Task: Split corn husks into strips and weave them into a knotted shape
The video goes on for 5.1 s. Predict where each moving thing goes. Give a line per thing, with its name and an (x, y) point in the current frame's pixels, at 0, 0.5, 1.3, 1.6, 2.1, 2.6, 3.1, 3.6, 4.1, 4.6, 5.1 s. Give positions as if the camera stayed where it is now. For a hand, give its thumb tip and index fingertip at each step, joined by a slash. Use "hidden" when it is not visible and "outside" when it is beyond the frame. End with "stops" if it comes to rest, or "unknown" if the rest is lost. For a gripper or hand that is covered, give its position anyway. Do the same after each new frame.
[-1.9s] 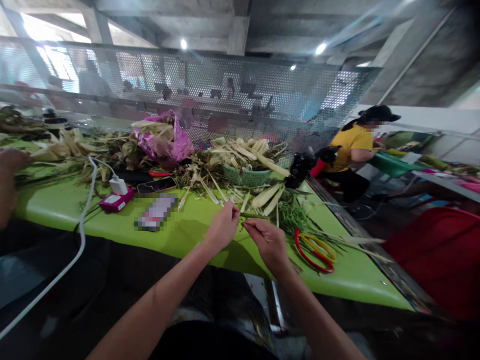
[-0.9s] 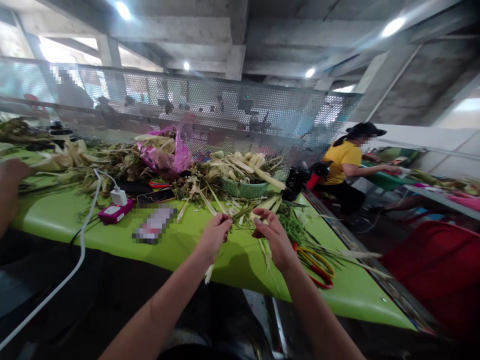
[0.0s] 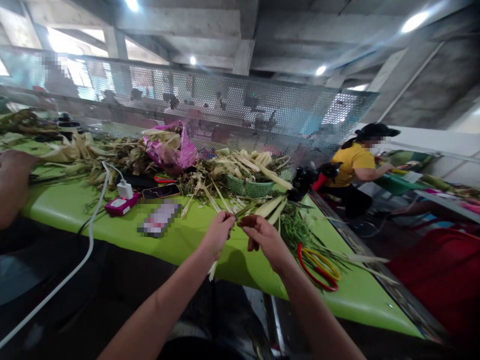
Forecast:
bundle of corn husk strips: (222, 238) (246, 239) (233, 240) (233, 237) (225, 244) (227, 250) (226, 249) (224, 254) (225, 255) (225, 263) (225, 263)
left hand: (236, 218)/(233, 221) (252, 242)/(252, 243) (245, 218)/(244, 221) (246, 217)/(243, 221) (236, 215)/(235, 220) (240, 222)/(238, 224) (234, 236)/(239, 226) (236, 232)/(238, 233) (236, 224)/(233, 225) (238, 230)/(238, 231) (236, 226)/(235, 230)
right hand: (245, 226)/(243, 222) (255, 228)/(255, 231) (249, 230)/(246, 235) (254, 230)/(253, 226) (284, 220)/(294, 206) (242, 220)/(241, 223) (244, 221)/(249, 229) (241, 223)/(246, 232) (240, 226)/(241, 233) (241, 225)/(240, 227) (248, 223)/(247, 221)

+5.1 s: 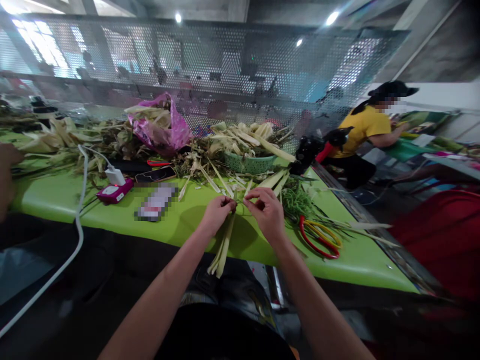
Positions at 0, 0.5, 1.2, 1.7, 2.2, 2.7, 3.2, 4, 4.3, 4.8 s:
right hand: (248, 200)/(246, 198) (243, 206)/(241, 206) (240, 210)/(236, 204) (242, 209)/(241, 208) stops

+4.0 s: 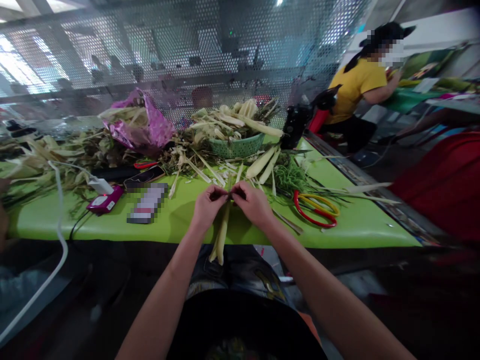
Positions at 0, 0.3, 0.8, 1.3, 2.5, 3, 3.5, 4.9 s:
left hand: (227, 196)/(226, 194) (226, 196)/(225, 195) (222, 198)/(228, 192) (222, 196)/(227, 193) (224, 196)/(225, 193) (217, 191)/(213, 192) (215, 190)/(213, 193) (220, 194)/(217, 193)

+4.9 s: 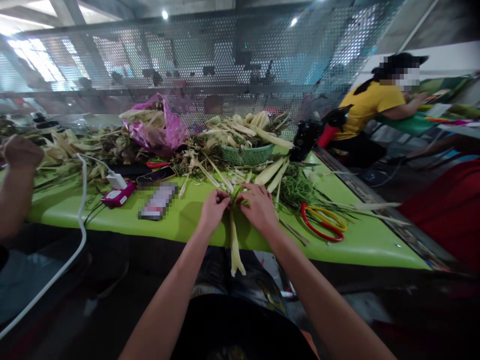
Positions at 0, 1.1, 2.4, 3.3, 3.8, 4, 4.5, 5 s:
bundle of corn husk strips: (234, 236) (234, 238) (233, 237) (233, 235) (233, 235) (233, 235) (233, 233) (230, 226)
left hand: (229, 198)/(226, 197) (235, 202)/(233, 202) (234, 205)/(230, 199) (234, 201)/(235, 202) (235, 202)/(233, 200) (236, 203)/(235, 197) (232, 196)/(229, 197) (221, 192)/(220, 194)
right hand: (243, 204)/(238, 203) (242, 198)/(238, 193) (240, 201)/(239, 201) (241, 199)/(240, 199) (239, 200)/(239, 201) (239, 200)/(240, 202) (239, 198)/(241, 201) (237, 199)/(245, 207)

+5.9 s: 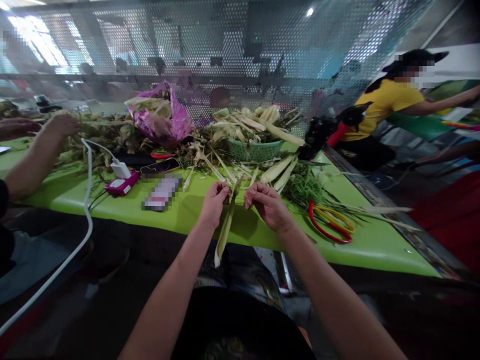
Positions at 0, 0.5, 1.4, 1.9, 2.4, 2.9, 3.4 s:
bundle of corn husk strips: (227, 225) (229, 227) (237, 223) (230, 219) (230, 220) (229, 216) (227, 219)
left hand: (231, 187)/(227, 190) (242, 194)/(239, 195) (245, 194)/(241, 194) (237, 193)/(232, 190) (247, 203)/(246, 197) (241, 196)/(235, 190) (233, 192)/(226, 187)
right hand: (250, 192)/(252, 199) (239, 199)/(241, 194) (247, 196)/(248, 192) (256, 192)/(258, 190) (253, 190)/(245, 183) (259, 186)/(257, 182) (304, 208)/(301, 196)

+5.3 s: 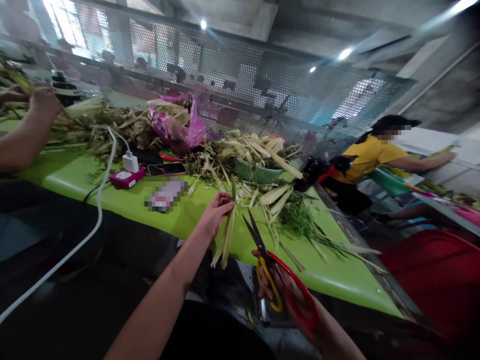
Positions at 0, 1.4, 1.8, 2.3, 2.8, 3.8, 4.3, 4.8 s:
bundle of corn husk strips: (228, 228) (233, 230) (232, 231) (250, 225) (268, 224) (191, 133) (267, 164) (272, 175)
red and yellow scissors: (271, 270) (260, 250) (291, 236) (312, 248) stops
left hand: (235, 204)/(228, 199) (239, 206)/(232, 200) (237, 204)/(230, 199) (244, 203)/(236, 200) (248, 217)/(251, 209) (204, 167)/(203, 167) (253, 187)/(254, 191) (255, 185)/(255, 194)
right hand: (285, 275)/(262, 255) (257, 238)/(246, 239) (291, 240)/(290, 224) (251, 235)/(248, 224) (282, 235)/(272, 226) (252, 203)/(252, 198) (272, 172)/(267, 172) (271, 178)/(268, 180)

